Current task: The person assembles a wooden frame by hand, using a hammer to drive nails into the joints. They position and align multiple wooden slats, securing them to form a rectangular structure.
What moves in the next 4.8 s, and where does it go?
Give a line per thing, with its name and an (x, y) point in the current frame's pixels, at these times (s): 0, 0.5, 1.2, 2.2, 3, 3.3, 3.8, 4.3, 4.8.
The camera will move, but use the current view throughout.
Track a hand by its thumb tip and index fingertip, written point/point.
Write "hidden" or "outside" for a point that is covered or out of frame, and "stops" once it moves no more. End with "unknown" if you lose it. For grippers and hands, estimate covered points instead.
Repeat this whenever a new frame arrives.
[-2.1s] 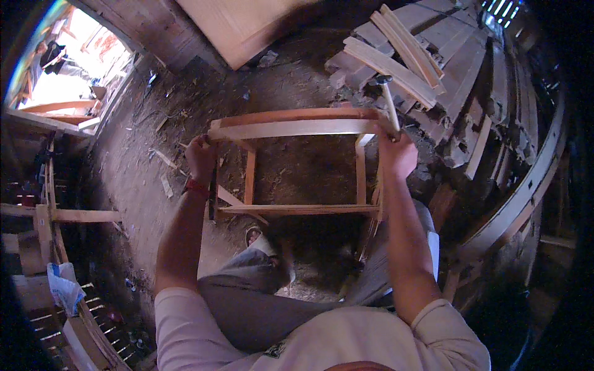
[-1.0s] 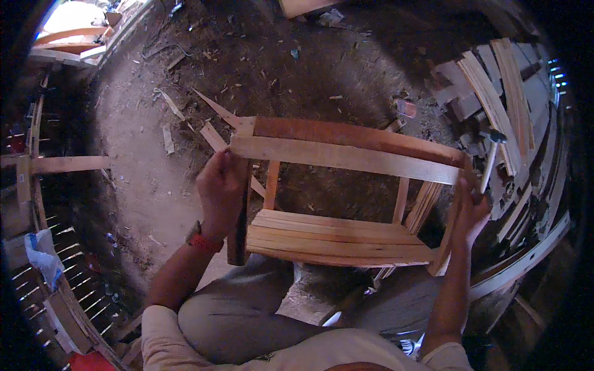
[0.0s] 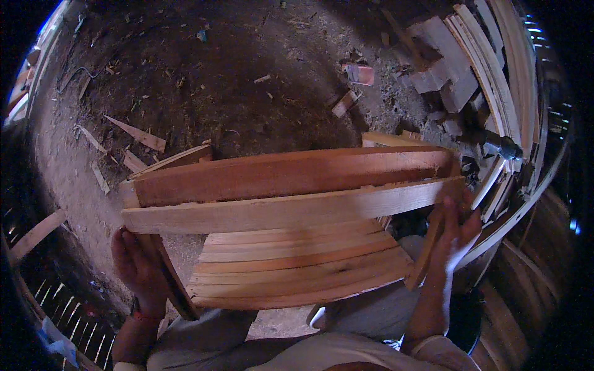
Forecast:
hammer with pale handle: (492, 176) (492, 176) (478, 168) (478, 166) (482, 164) (483, 162) (488, 165) (489, 164) (490, 159)
pale wooden slat: (302, 210) (306, 207) (327, 201) (313, 199) (299, 200) (297, 202) (284, 204) (282, 202) (278, 200)
left hand: (129, 240)/(129, 228) (130, 236)/(131, 226) (127, 236)/(122, 222) (127, 228)/(136, 222) (132, 228)/(141, 222) (139, 232)/(138, 221) (135, 231)/(142, 223) stops
right hand: (449, 201)/(465, 189) (447, 200)/(461, 188) (437, 197)/(453, 189) (437, 195)/(452, 186) (442, 190)/(453, 190) (443, 190)/(454, 185) (449, 190)/(458, 186) (450, 192)/(459, 184) (453, 189)/(460, 181)

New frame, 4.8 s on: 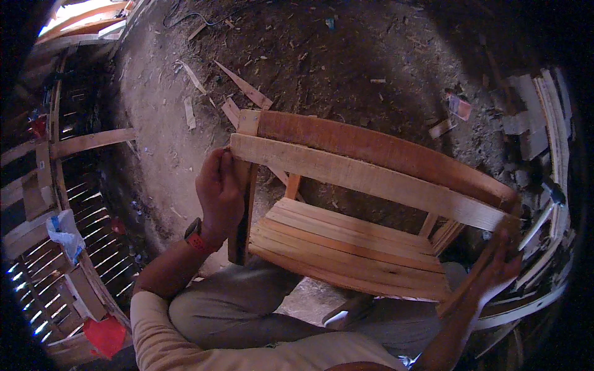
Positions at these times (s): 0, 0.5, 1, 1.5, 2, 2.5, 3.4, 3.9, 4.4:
hammer with pale handle: (541, 219) (540, 217) (539, 218) (538, 217) (533, 212) (530, 207) (536, 192) (536, 188) (531, 185)
pale wooden slat: (373, 181) (374, 177) (378, 184) (389, 188) (410, 194) (408, 188) (382, 164) (383, 156) (392, 163)
left hand: (226, 157)/(234, 157) (227, 155)/(235, 154) (227, 159)/(236, 159) (222, 157)/(230, 154) (220, 152)/(222, 146) (233, 154)/(229, 149) (253, 150)/(246, 149) (257, 145)/(248, 138) (246, 144)/(238, 131)
right hand: (505, 234)/(512, 233) (504, 229)/(510, 235) (503, 235)/(509, 234) (498, 237)/(504, 233) (496, 232)/(506, 231) (495, 227)/(502, 231) (503, 215)/(511, 217) (504, 211)/(512, 208) (499, 209)/(512, 214)

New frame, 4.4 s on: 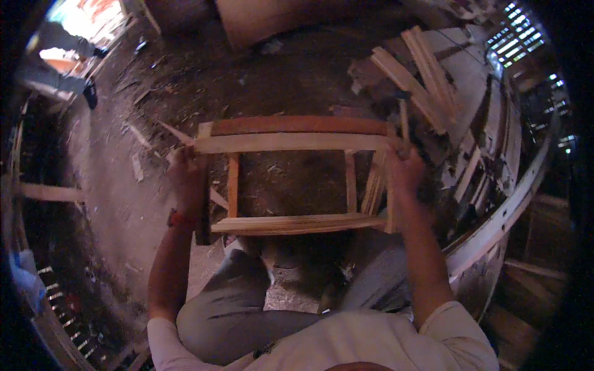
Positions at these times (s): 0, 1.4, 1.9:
hammer with pale handle: (405, 121) (284, 73) (240, 95)
pale wooden slat: (295, 142) (287, 141) (308, 141)
left hand: (200, 156)/(192, 150) (213, 160)/(211, 142) (211, 156)/(209, 143)
right hand: (390, 148)/(404, 148) (303, 108)/(305, 99) (266, 109)/(271, 100)

